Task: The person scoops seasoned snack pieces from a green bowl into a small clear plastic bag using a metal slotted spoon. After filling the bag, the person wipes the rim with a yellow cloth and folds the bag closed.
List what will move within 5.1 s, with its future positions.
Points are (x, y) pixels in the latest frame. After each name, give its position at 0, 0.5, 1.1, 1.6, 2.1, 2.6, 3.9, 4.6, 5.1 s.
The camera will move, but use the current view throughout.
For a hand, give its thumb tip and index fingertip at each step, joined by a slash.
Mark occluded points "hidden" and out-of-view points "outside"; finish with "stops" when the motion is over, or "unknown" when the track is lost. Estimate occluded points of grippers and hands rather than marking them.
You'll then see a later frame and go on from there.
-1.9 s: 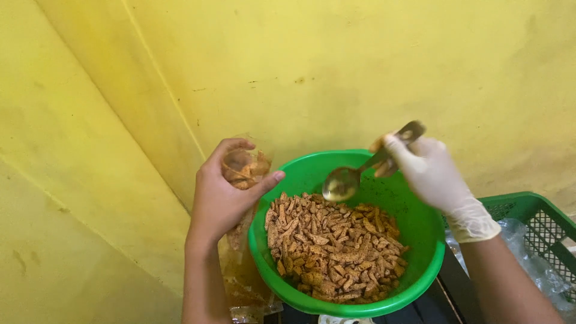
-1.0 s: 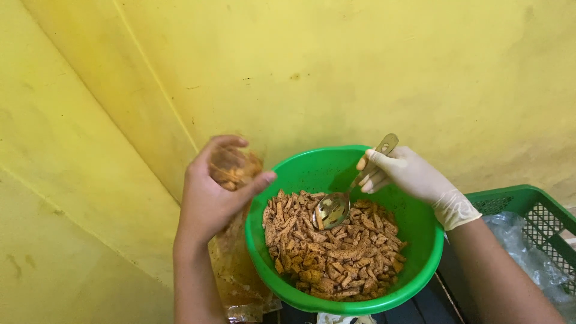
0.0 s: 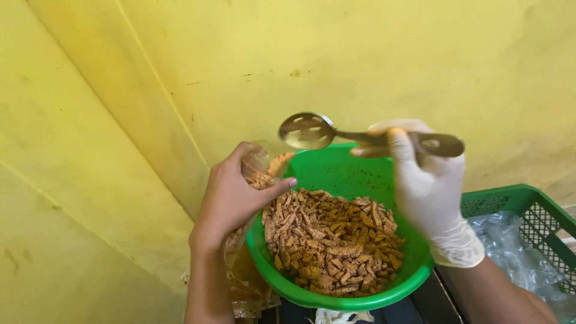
metal slotted spoon: (360, 137) (382, 133) (373, 183) (376, 182) (360, 195) stops
small clear plastic bag of snacks: (256, 184) (226, 180) (255, 188) (277, 201) (312, 213) (326, 174) (308, 160) (318, 174) (325, 183)
crumpled yellow cloth: (343, 317) (343, 317) (343, 317) (343, 317) (343, 317) (343, 317) (370, 226) (350, 145) (377, 141)
left hand: (297, 185)/(265, 154) (241, 149)/(224, 132) (267, 160)/(259, 137) (288, 176)/(292, 148) (319, 196)/(332, 151) (350, 208)/(315, 157) (324, 186)/(303, 153) (331, 199)/(310, 151) (330, 207)/(311, 156)
right hand: (391, 130)/(374, 132) (416, 109)/(393, 126) (381, 152)/(385, 166) (398, 149)/(413, 147) (311, 209)/(309, 180) (324, 167)/(343, 158) (378, 227)/(362, 207) (338, 171)/(380, 171) (370, 156)/(365, 153)

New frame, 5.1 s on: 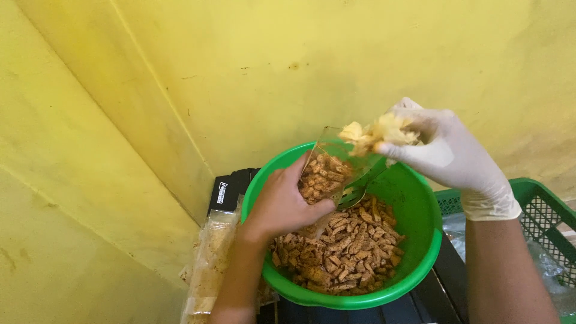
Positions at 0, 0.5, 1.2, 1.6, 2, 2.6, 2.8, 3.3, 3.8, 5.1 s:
small clear plastic bag of snacks: (324, 178) (328, 180) (349, 190) (348, 190) (346, 192) (342, 196) (343, 197) (335, 182) (327, 184) (328, 184)
crumpled yellow cloth: (378, 135) (403, 138) (383, 157) (379, 153) (362, 154) (363, 160) (360, 165) (387, 132) (351, 147) (348, 165)
left hand: (330, 202)/(311, 150) (331, 207)/(320, 155) (343, 225)/(344, 174) (341, 224)/(339, 168) (342, 225)/(335, 183) (343, 225)/(334, 174) (342, 228)/(328, 198) (339, 212)/(328, 158) (336, 208)/(323, 157) (332, 205)/(321, 159)
right hand: (370, 150)/(365, 147) (391, 141)/(392, 159) (371, 164)/(374, 144) (365, 167)/(386, 148) (363, 159)/(354, 151) (378, 174)/(354, 144) (363, 166)/(350, 157) (386, 126)/(408, 146) (347, 149)/(360, 163) (368, 174)/(344, 183)

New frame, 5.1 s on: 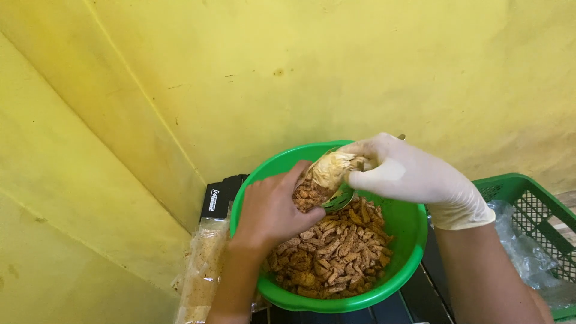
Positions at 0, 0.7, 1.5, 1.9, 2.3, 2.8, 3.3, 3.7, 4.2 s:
small clear plastic bag of snacks: (315, 187) (316, 186) (305, 192) (257, 159) (299, 180) (308, 190) (312, 194) (299, 183) (280, 172)
crumpled yellow cloth: (335, 168) (353, 170) (367, 138) (369, 122) (356, 129) (360, 168) (380, 182) (420, 167) (329, 317)
left hand: (320, 209)/(309, 163) (320, 209)/(311, 164) (321, 203)/(312, 161) (293, 169)/(257, 139) (328, 205)/(308, 163) (335, 218)/(320, 164) (334, 223)/(325, 172) (324, 201)/(307, 166) (297, 164)/(268, 138)
right hand: (351, 177)/(329, 187) (378, 159)/(362, 178) (375, 143)/(365, 144) (379, 123)/(376, 132) (370, 132)/(351, 118) (359, 181)/(337, 169) (369, 191)/(359, 186) (402, 199)/(398, 174) outside/(305, 294)

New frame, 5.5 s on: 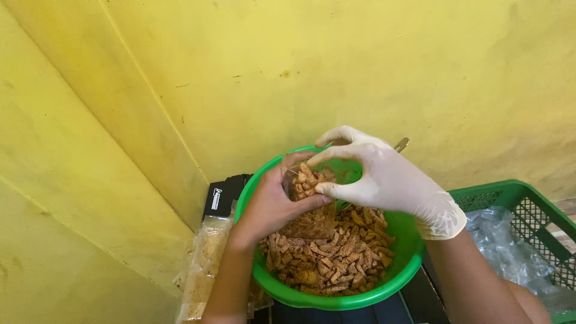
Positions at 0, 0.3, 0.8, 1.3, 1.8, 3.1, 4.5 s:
left hand: (335, 198)/(318, 156) (326, 196)/(318, 157) (318, 184)/(318, 166) (315, 182)/(312, 160) (315, 183)/(314, 162) (321, 179)/(310, 152) outside
right hand: (321, 191)/(316, 171) (322, 189)/(304, 172) (325, 178)/(325, 161) (326, 175)/(321, 153) (337, 180)/(330, 169) (319, 177)/(310, 151) (313, 192)/(317, 161)

